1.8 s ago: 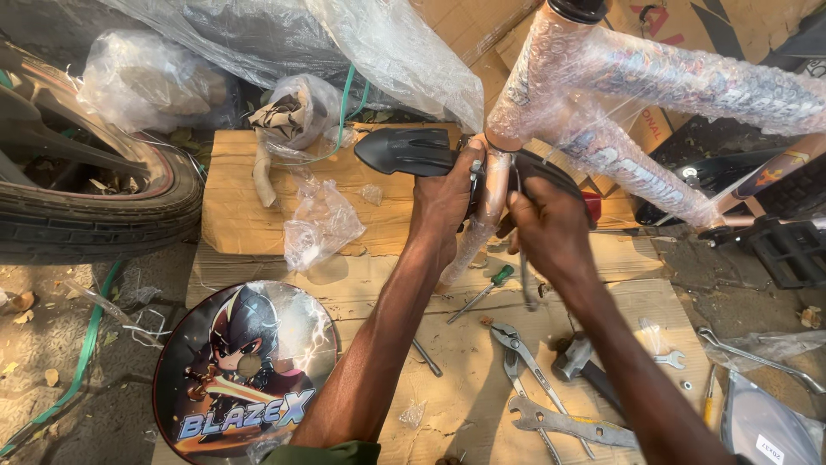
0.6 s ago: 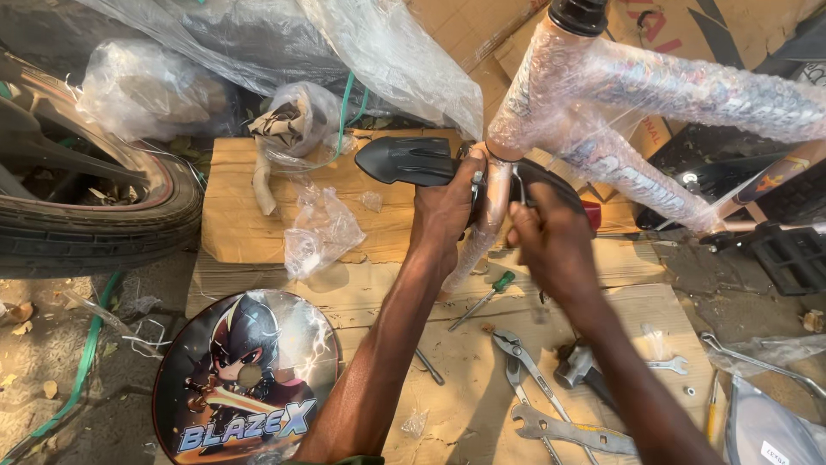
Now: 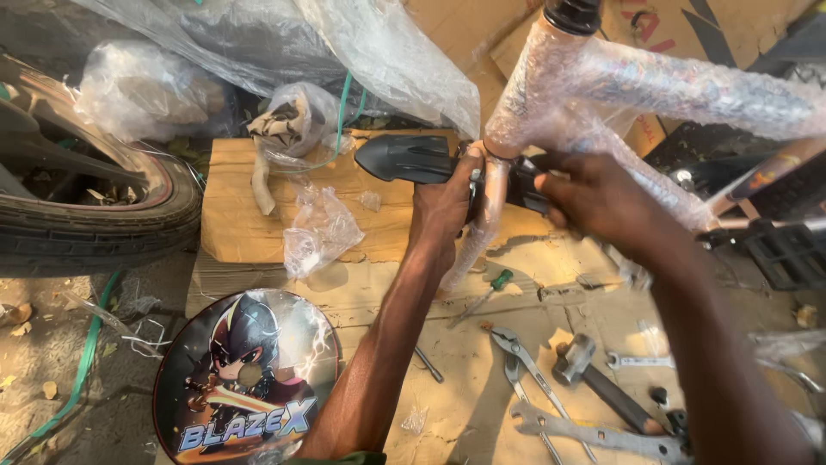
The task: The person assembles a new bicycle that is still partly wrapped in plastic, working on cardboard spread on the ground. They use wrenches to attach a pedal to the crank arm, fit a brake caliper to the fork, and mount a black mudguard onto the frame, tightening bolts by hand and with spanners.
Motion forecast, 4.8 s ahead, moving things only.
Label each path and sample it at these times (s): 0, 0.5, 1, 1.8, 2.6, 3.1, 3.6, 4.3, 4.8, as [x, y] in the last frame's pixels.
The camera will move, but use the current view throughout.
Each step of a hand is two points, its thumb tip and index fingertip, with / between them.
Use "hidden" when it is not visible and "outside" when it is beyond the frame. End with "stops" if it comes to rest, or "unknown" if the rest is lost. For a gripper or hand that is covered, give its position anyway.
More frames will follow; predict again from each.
silver ring spanner: [581, 222] [513, 243] [587, 195] [524, 246] [516, 222] [519, 224] [518, 238] [587, 225] [527, 247]
right hand: [537, 185]/[535, 197] [514, 213]/[512, 216] [543, 184]/[533, 174] [512, 214]/[515, 214] [510, 221]/[516, 189] [515, 210]/[517, 191] [515, 209]/[507, 207] [547, 192]/[543, 192] [514, 206]/[514, 212]

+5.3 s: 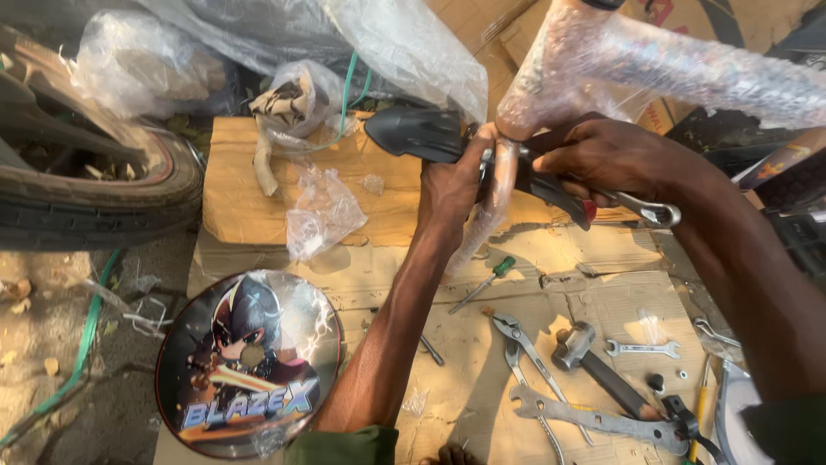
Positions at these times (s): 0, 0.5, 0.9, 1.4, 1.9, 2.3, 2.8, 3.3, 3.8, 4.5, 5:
silver ring spanner: [604, 190] [522, 228] [520, 230] [604, 186] [519, 231] [540, 227] [586, 218] [537, 230] [610, 171] [548, 222] [537, 222]
left hand: [486, 130]/[479, 135] [486, 134]/[485, 142] [485, 137]/[486, 144] [487, 134]/[488, 146] [485, 136]/[485, 147] [486, 135]/[485, 144] [487, 132]/[484, 144] [486, 136]/[486, 149] [486, 132]/[486, 141] [478, 224]/[457, 147] [472, 215]/[457, 165]
right hand: [541, 165]/[543, 179] [518, 191]/[518, 181] [518, 193]/[521, 178] [544, 158]/[545, 173] [519, 189]/[520, 182] [522, 181]/[523, 175] [544, 178]/[553, 194] [521, 191]/[523, 205] [543, 156]/[567, 177] [525, 187]/[523, 202] [524, 190]/[524, 189]

